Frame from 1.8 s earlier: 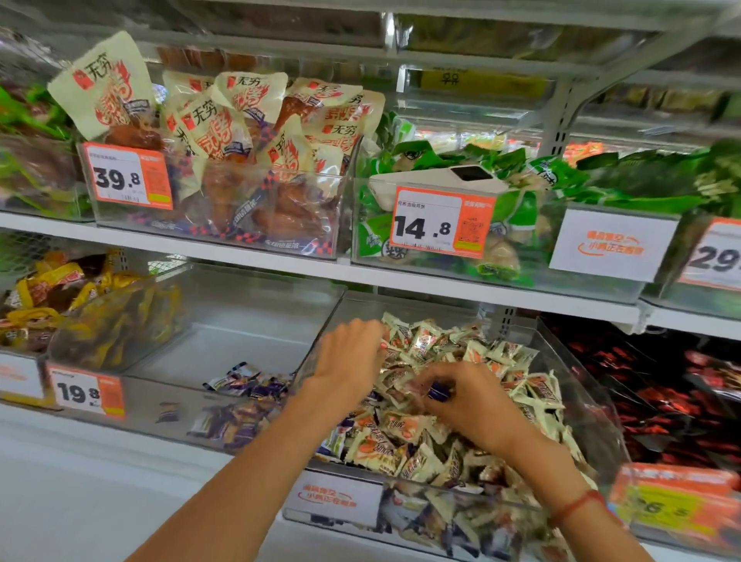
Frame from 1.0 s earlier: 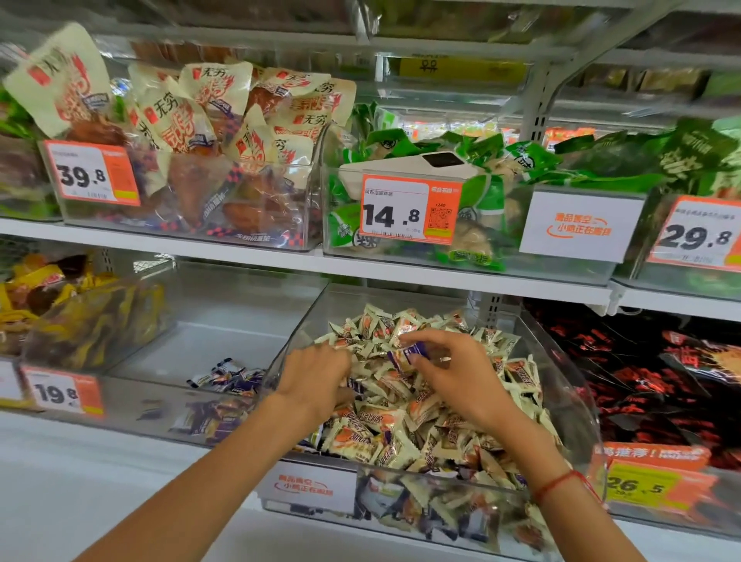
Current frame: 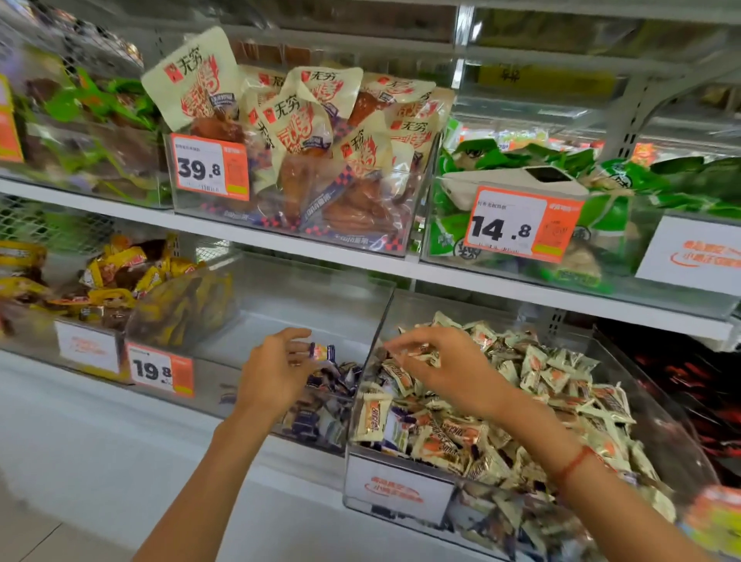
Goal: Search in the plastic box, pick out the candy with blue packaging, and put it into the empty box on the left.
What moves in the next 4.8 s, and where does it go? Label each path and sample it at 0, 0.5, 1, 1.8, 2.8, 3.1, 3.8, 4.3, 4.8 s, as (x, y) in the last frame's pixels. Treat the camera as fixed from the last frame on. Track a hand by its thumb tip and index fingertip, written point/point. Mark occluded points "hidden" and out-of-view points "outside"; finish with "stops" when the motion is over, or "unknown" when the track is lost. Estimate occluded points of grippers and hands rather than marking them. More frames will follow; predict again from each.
cream-wrapped candy: (373, 417) (405, 386) hidden hidden hidden hidden hidden hidden hidden
blue-wrapped candy: (396, 431) (396, 431) (396, 431) (363, 369) (320, 353) (305, 326) hidden hidden hidden
blue-wrapped candy: hidden hidden hidden hidden (382, 428) (396, 352) hidden hidden hidden
left hand: (315, 363)/(309, 336) (378, 383)/(394, 342) (388, 418)/(409, 392) (381, 367)/(372, 363) (330, 339)/(324, 336) (307, 313)/(304, 312) (385, 372)/(403, 364) (424, 417)/(430, 393) (434, 440)/(440, 431)
right hand: (393, 353)/(378, 344) (389, 399)/(395, 369) (467, 361)/(452, 341) (394, 438)/(370, 398) (370, 435)/(365, 428) (398, 340)/(397, 328) (438, 453)/(411, 428) (458, 387)/(447, 355) (456, 447)/(445, 433)

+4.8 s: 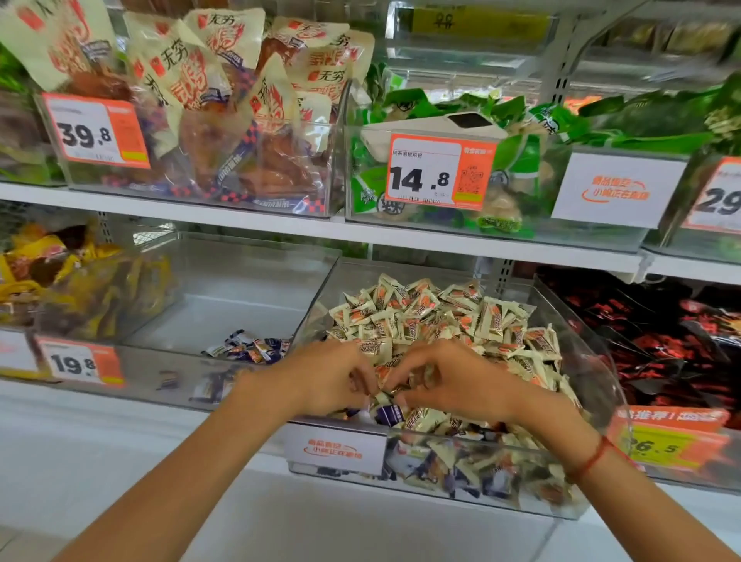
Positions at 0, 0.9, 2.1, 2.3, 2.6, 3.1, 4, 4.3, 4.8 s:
blue-wrapped candy: (389, 414) (379, 348) hidden hidden hidden hidden hidden hidden hidden
blue-wrapped candy: hidden hidden hidden hidden hidden hidden (310, 339) (261, 327) (254, 335)
left hand: (373, 398)/(380, 389) (316, 314)/(313, 272) (250, 337)/(262, 323) (258, 329)/(270, 311) (311, 358)/(312, 311) (316, 340)/(334, 314) (329, 351)/(330, 326) (280, 334)/(277, 310) (269, 343)/(268, 321)
right hand: (392, 401)/(382, 389) (377, 356)/(370, 336) (269, 322)/(266, 306) (328, 297)/(320, 290) (315, 361)/(319, 345) (427, 336)/(412, 325) (390, 341)/(381, 313) (323, 367)/(315, 346) (327, 370)/(330, 348)

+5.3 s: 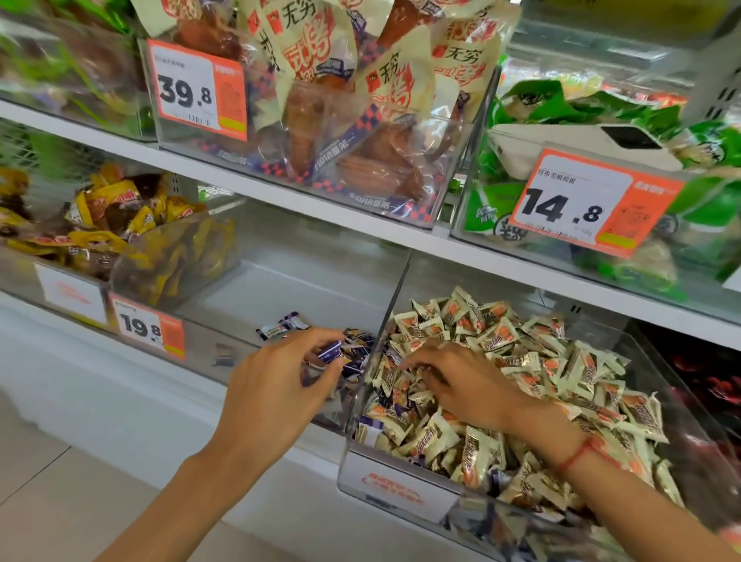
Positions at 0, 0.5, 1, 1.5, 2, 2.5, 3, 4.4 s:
blue-wrapped candy: (330, 351) (328, 356) (326, 349) (327, 354) (301, 320) hidden hidden hidden
blue-wrapped candy: hidden hidden (390, 419) (400, 416) (355, 302) hidden hidden hidden
blue-wrapped candy: (368, 431) (368, 431) (368, 431) (368, 431) (368, 431) (368, 431) (393, 372) (351, 348)
left hand: (344, 364)/(349, 335) (343, 370)/(349, 344) (341, 365)/(345, 339) (338, 367)/(343, 344) (308, 326)/(317, 298) (371, 383)/(382, 351) (402, 391)/(401, 350) (361, 364)/(365, 348)
right hand: (421, 373)/(393, 363) (392, 360)/(393, 340) (441, 354)/(424, 336) (380, 431)/(370, 394) (340, 320)/(329, 276) (376, 441)/(367, 420) (421, 377)/(411, 366) (395, 395)/(400, 380)

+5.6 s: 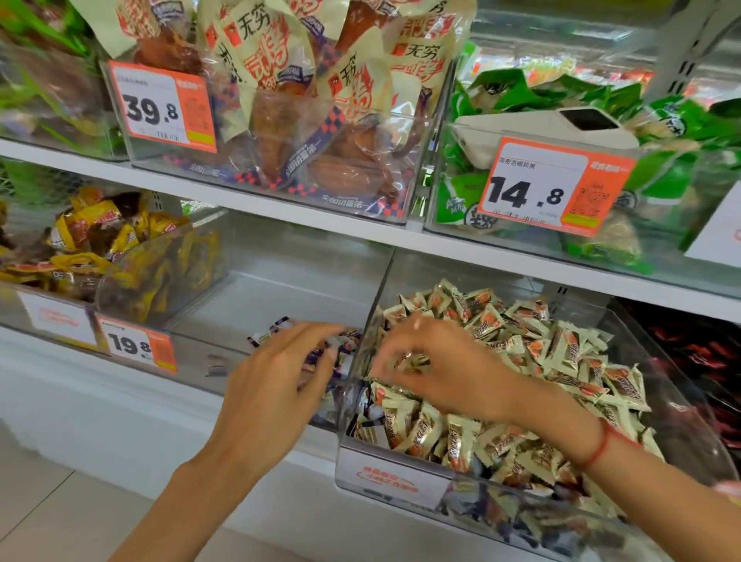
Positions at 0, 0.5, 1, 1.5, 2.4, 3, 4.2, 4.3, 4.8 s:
blue-wrapped candy: hidden (397, 361) (349, 316) (351, 335) (344, 332) (422, 337) (316, 287) (269, 297) hidden
blue-wrapped candy: hidden hidden hidden hidden (374, 399) (478, 344) (437, 317) (367, 306) hidden
left hand: (333, 353)/(346, 328) (398, 389)/(395, 342) (347, 334)/(344, 292) (352, 350)/(363, 336) (346, 347)/(357, 328) (427, 355)/(440, 313) (326, 298)/(328, 280) (276, 306)/(279, 287) (289, 344)/(304, 325)
right hand: (376, 373)/(365, 368) (393, 368)/(378, 383) (373, 414)/(359, 391) (416, 318)/(408, 302) (375, 409)/(382, 385) (470, 357)/(465, 361) (430, 342)/(431, 318) (369, 320)/(368, 297) (432, 378)/(412, 361)

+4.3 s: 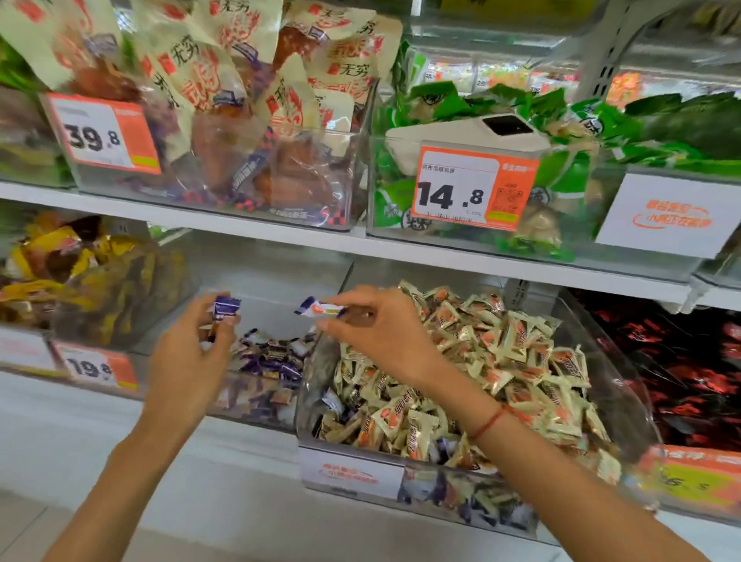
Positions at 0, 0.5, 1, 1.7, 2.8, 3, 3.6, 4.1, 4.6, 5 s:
blue-wrapped candy: hidden hidden hidden (422, 407) (423, 411) (419, 399) (404, 363) (395, 379) (377, 351) (326, 335)
bunch of blue-wrapped candies: hidden hidden hidden hidden hidden hidden hidden (438, 442) (429, 424) (441, 379)
left hand: (234, 316)/(236, 297) (252, 352)/(268, 333) (431, 454)/(449, 426) (410, 355)/(413, 331) (425, 424)/(417, 419) (429, 464)/(447, 430) (419, 372)/(397, 377) (406, 390)/(406, 365) (389, 373)/(379, 345) (338, 355)/(331, 346)
right hand: (321, 322)/(321, 300) (385, 372)/(367, 358) (482, 471)/(450, 436) (450, 342)/(451, 335) (435, 356)/(418, 346) (440, 372)/(423, 346) (428, 431)/(426, 418) (438, 457)/(407, 426) (421, 429)/(405, 409) (433, 380)/(434, 384)

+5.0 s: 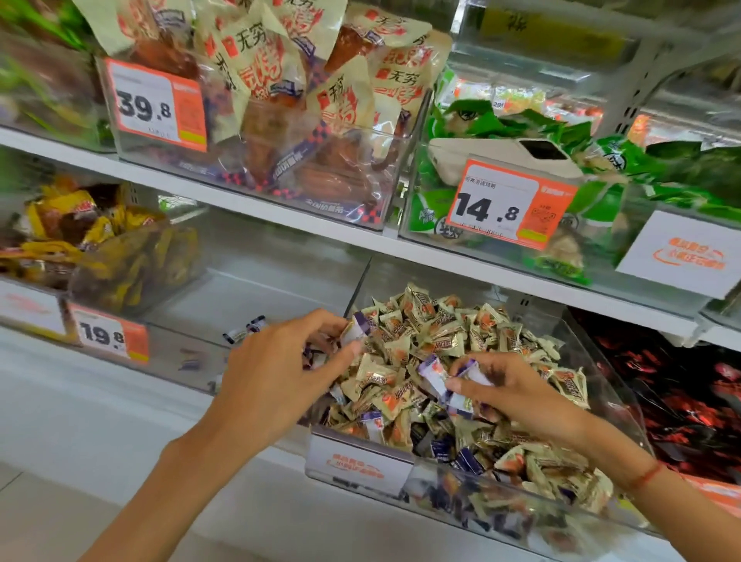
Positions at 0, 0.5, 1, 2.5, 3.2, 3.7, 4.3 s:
blue-wrapped candy: (355, 329) (272, 291) (303, 320) hidden hidden hidden hidden
bunch of blue-wrapped candies: (454, 385) (347, 294) (458, 334) hidden hidden hidden hidden
blue-wrapped candy: (373, 425) (373, 425) (373, 425) (375, 424) (417, 345) (323, 305) hidden
blue-wrapped candy: hidden hidden hidden hidden (460, 365) (406, 337) hidden
left hand: (367, 349)/(358, 340) (277, 289)/(274, 297) (307, 322)/(301, 326) (367, 435)/(390, 429) (428, 349)/(443, 319) (330, 310)/(339, 293) (318, 323)/(338, 301)
right hand: (447, 385)/(446, 389) (343, 291)/(340, 297) (450, 332)/(450, 341) (449, 492)/(416, 441) (452, 377)/(482, 395) (395, 345)/(391, 339) (382, 346)/(375, 338)

